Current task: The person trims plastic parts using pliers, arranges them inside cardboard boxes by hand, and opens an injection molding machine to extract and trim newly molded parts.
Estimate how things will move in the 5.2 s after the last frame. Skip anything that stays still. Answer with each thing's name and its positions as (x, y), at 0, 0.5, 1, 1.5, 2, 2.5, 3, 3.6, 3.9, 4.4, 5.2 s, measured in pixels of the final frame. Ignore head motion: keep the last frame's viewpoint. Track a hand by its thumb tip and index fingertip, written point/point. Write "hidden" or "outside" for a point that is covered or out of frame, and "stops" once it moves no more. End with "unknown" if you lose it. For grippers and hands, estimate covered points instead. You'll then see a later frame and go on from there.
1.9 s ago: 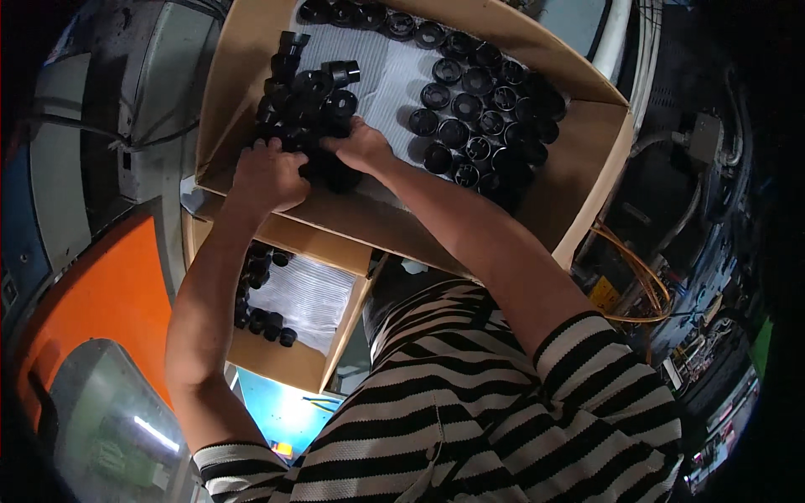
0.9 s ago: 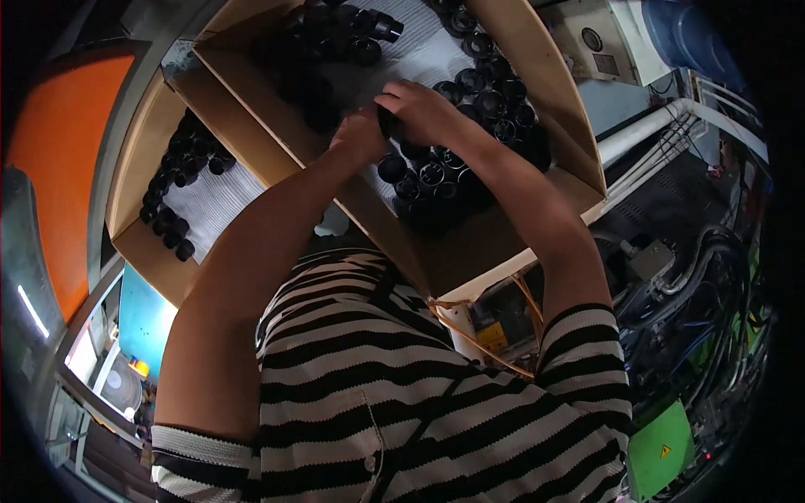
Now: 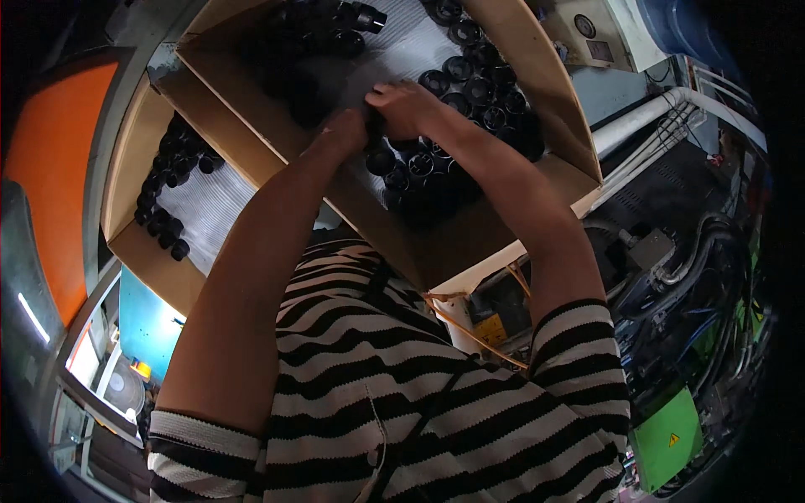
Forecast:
black plastic socket: (374, 128) (372, 131) (375, 125) hidden hidden hidden (385, 115) stops
black plastic socket: (367, 18) (367, 18) (367, 18) (367, 18) (367, 18) (367, 18) (367, 18) (382, 26) (429, 45) (439, 46) (439, 48)
black plastic socket: (348, 44) (348, 44) (348, 44) (348, 44) (348, 44) (348, 44) (348, 44) (348, 41) (384, 59) (404, 52) (393, 63)
left hand: (363, 133)/(355, 130) (363, 127)/(354, 124) (367, 128)/(363, 124) (320, 149)/(323, 129) (174, 256)/(172, 247) (184, 234)/(182, 224) (325, 69)/(331, 53) (343, 60)/(348, 50) (377, 73)/(377, 52) (405, 66)/(398, 34) (388, 77)/(386, 60)
right hand: (386, 123)/(370, 103) (389, 131)/(379, 112) (389, 129)/(377, 104) (382, 144)/(373, 118) (373, 133)/(375, 124) (378, 144)/(378, 121) (398, 77)/(400, 61) (381, 46)/(390, 20) (416, 69)/(425, 52) (427, 66)/(435, 58) (385, 141)/(390, 137)

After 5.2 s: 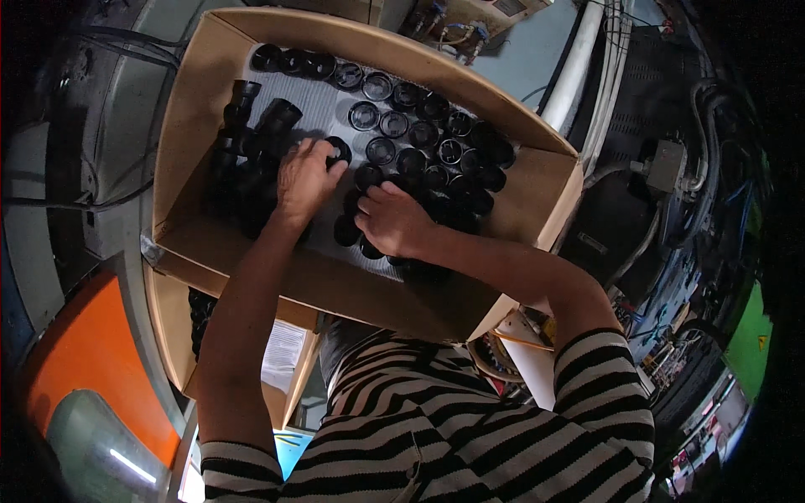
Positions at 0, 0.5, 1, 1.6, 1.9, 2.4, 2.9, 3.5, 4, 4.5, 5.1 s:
black plastic socket: (336, 152) (351, 141) (332, 147) (348, 146) stops
black plastic socket: (278, 119) (278, 119) (278, 119) (277, 114) (281, 113) (277, 123) (329, 169) (342, 171) hidden hidden hidden
black plastic socket: hidden hidden hidden hidden hidden (297, 96) (293, 95) (313, 104) (318, 193) (317, 206) hidden
left hand: (340, 166)/(329, 151) (356, 154)/(346, 137) (331, 152)/(324, 147) (286, 120)/(276, 100) (287, 126)/(274, 106) (292, 131)/(267, 103) (344, 182)/(323, 161) (346, 172)/(334, 167) (301, 202)/(295, 193) (294, 233)/(295, 213) (277, 210)/(255, 180)
right hand: (368, 227)/(370, 221) (381, 184)/(378, 178) (353, 140)/(339, 123) (355, 169)/(356, 164) (354, 164)/(358, 158) (349, 137)/(345, 123) (302, 99)/(283, 83) (316, 120)/(314, 86) (331, 206)/(328, 190) (340, 206)/(322, 190) (324, 209)/(312, 197)

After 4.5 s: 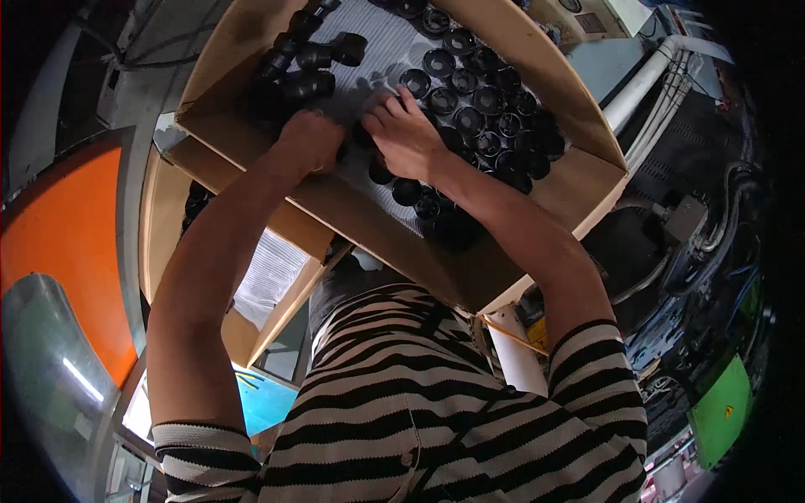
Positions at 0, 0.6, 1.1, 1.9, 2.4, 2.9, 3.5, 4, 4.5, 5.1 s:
black plastic socket: (308, 86) (316, 95) (307, 89) (311, 87) (395, 40) (405, 45) (408, 42) hidden hidden hidden
orange sliding machine door with window and handle: (65, 308) (65, 308) (65, 308) (65, 308) (65, 308) (65, 308) (65, 308) (65, 308) (32, 354) (71, 429)
left hand: (325, 157)/(331, 137) (325, 121)/(309, 86) (306, 110)/(286, 77) (313, 103)/(293, 75) (408, 23)/(393, 25) (417, 42)/(409, 28) (410, 50)/(407, 22) unknown
right hand: (384, 142)/(371, 120) (366, 141)/(357, 125) (355, 141)/(355, 135) (360, 147)/(359, 134) (403, 91)/(406, 70) (411, 98)/(411, 77) (423, 101)/(414, 75) (408, 145)/(400, 136) unknown

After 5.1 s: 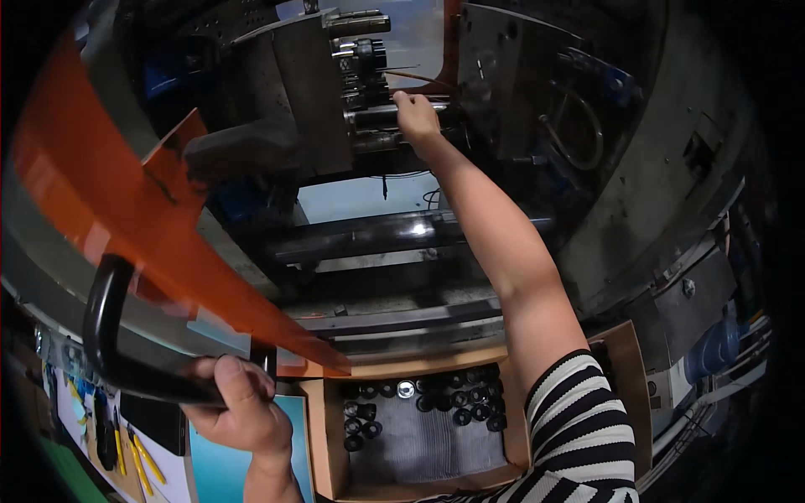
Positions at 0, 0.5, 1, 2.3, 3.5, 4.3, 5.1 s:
orange sliding machine door with window and handle: (132, 233) (118, 278) (128, 253) (492, 302) (413, 338) stops
cluster of black molded parts on a runner: (375, 73) (392, 66) (423, 79) (554, 465) (480, 437) (480, 446) (474, 437)
yellow-handled cutting pliers: (286, 490) (286, 490) (286, 490) (286, 490) (282, 470) (457, 478) (446, 480)
left hand: (228, 360)/(221, 362) (180, 369)/(189, 367) (210, 366)/(210, 364) (677, 275)/(670, 272) (280, 481)/(274, 479) (436, 485)/(444, 464) (434, 480)/(425, 466)
right hand: (401, 94)/(403, 104) (409, 62)/(410, 85) (436, 78)/(430, 94) (563, 468)/(547, 468) (497, 420)/(478, 429) (502, 422)/(477, 427) (481, 430)/(485, 409)

